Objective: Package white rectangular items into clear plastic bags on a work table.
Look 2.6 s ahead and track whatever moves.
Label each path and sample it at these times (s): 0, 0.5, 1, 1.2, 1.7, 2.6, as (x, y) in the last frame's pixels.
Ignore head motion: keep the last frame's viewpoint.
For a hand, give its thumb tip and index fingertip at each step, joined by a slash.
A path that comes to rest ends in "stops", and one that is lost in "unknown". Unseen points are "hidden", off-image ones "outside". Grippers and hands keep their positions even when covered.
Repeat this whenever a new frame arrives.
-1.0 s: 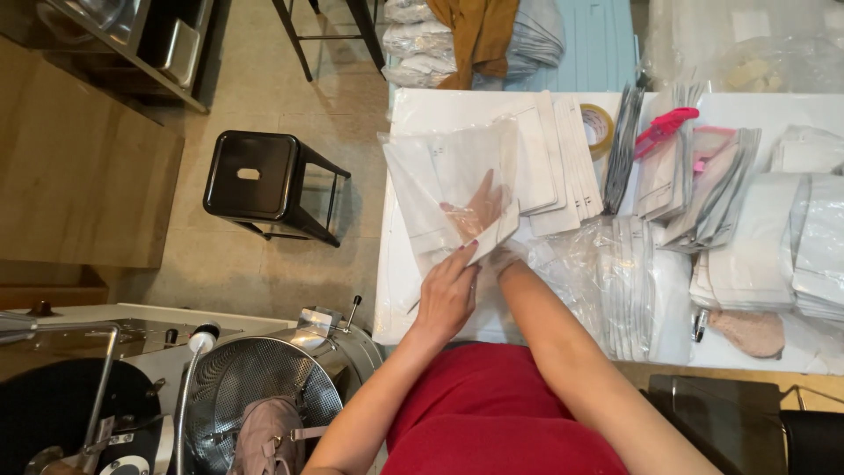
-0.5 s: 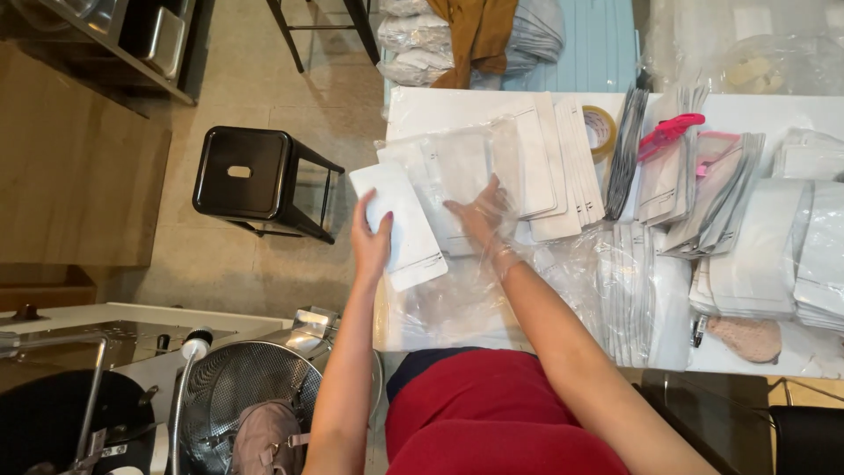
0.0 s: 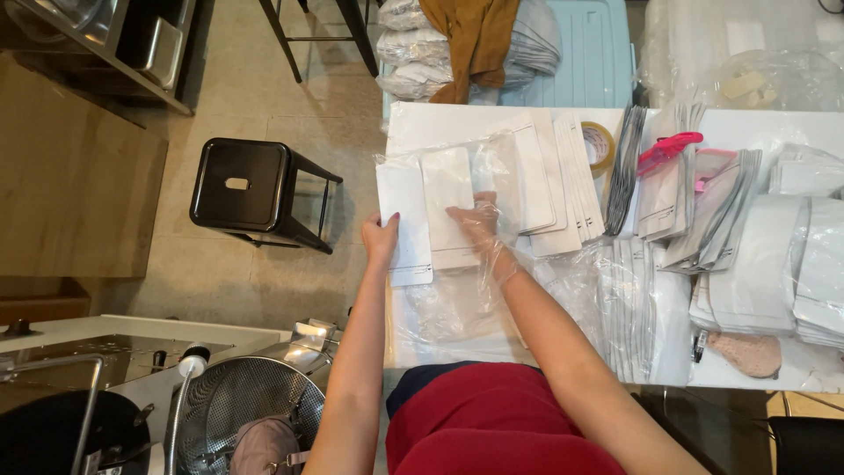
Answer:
white rectangular pouch stack: (405, 222) (397, 231) (401, 232) (397, 230) (409, 232) (419, 244)
white rectangular pouch stack: (450, 208) (464, 217) (456, 224) (444, 232) (441, 227) (448, 251)
left hand: (397, 214)/(391, 214) (390, 220)/(380, 220) (393, 217)/(387, 215) (396, 214)/(398, 215) (405, 219)/(402, 215) (412, 237)/(405, 240)
right hand: (443, 208)/(468, 199) (466, 214)/(476, 206) (458, 224)/(449, 229) (460, 227)/(454, 225) (418, 214)/(449, 194) (446, 257)/(438, 246)

